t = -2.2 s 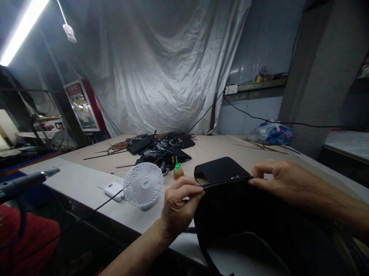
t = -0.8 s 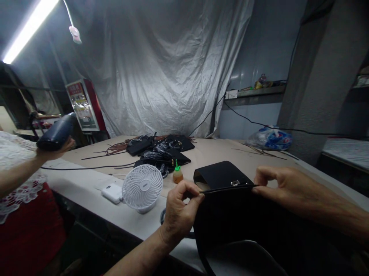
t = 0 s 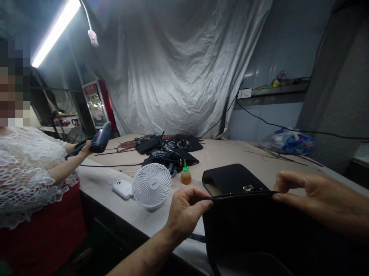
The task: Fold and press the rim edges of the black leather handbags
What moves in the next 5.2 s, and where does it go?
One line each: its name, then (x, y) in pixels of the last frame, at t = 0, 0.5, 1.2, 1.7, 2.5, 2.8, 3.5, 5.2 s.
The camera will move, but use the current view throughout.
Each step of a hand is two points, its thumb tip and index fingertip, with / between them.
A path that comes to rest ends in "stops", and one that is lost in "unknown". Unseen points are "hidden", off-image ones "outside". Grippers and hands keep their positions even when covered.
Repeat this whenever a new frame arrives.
black leather handbag: (262, 228) (269, 234) (274, 235) (277, 232) (287, 240) (288, 237) (266, 229) (274, 245)
left hand: (212, 203)/(210, 201) (219, 203)/(216, 196) (218, 199)/(219, 200) (223, 198)/(224, 203) (239, 197)/(236, 196) (246, 196)/(241, 196) (240, 190)/(231, 194) (239, 189)/(253, 179)
right hand: (273, 195)/(283, 201) (279, 195)/(287, 198) (277, 195)/(272, 195) (274, 194)/(267, 198) (282, 197)/(275, 200) (280, 195)/(274, 199) (260, 190)/(248, 184) unknown

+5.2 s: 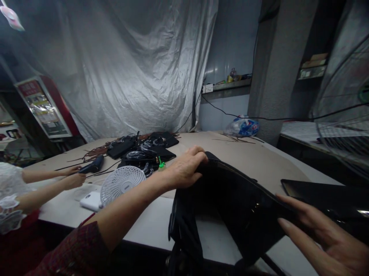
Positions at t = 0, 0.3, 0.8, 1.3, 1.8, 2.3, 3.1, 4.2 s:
black leather handbag: (222, 211) (221, 212) (220, 206) (218, 207) (219, 207) (218, 207) stops
left hand: (198, 174)/(207, 163) (211, 174)/(214, 166) (211, 168)/(211, 168) (208, 167)/(208, 169) (210, 166)/(209, 167) (209, 167)/(208, 168) (203, 168)/(200, 164) (200, 166)/(197, 167)

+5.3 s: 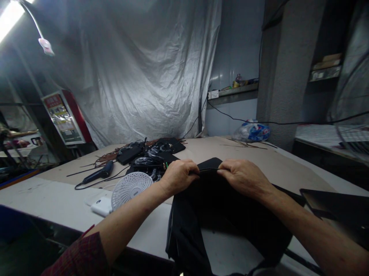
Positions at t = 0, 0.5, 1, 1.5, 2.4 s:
right hand: (220, 170)/(219, 174) (219, 170)/(220, 176) (214, 170)/(209, 171) (208, 171)/(204, 173) (202, 171)/(201, 173)

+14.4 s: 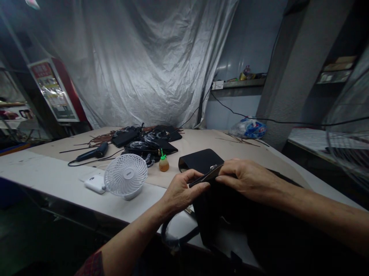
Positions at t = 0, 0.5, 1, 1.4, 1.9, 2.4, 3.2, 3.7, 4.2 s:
black leather handbag: (234, 211) (234, 211) (234, 211) (235, 211) (232, 211) (234, 213) (239, 211) (241, 211) (242, 211)
left hand: (209, 184)/(207, 182) (208, 183)/(209, 182) (209, 183)/(210, 183) (210, 185)/(209, 184) (200, 184)/(199, 185) (208, 178)/(205, 181) (214, 172)/(215, 173) (218, 174)/(220, 175) (219, 175)/(221, 176)
right hand: (218, 177)/(221, 183) (221, 171)/(224, 175) (221, 170)/(218, 166) (222, 171)/(219, 175) (220, 172)/(219, 177) (223, 173)/(222, 179) (246, 169)/(243, 168) (245, 164)/(238, 162) (246, 164)/(241, 165)

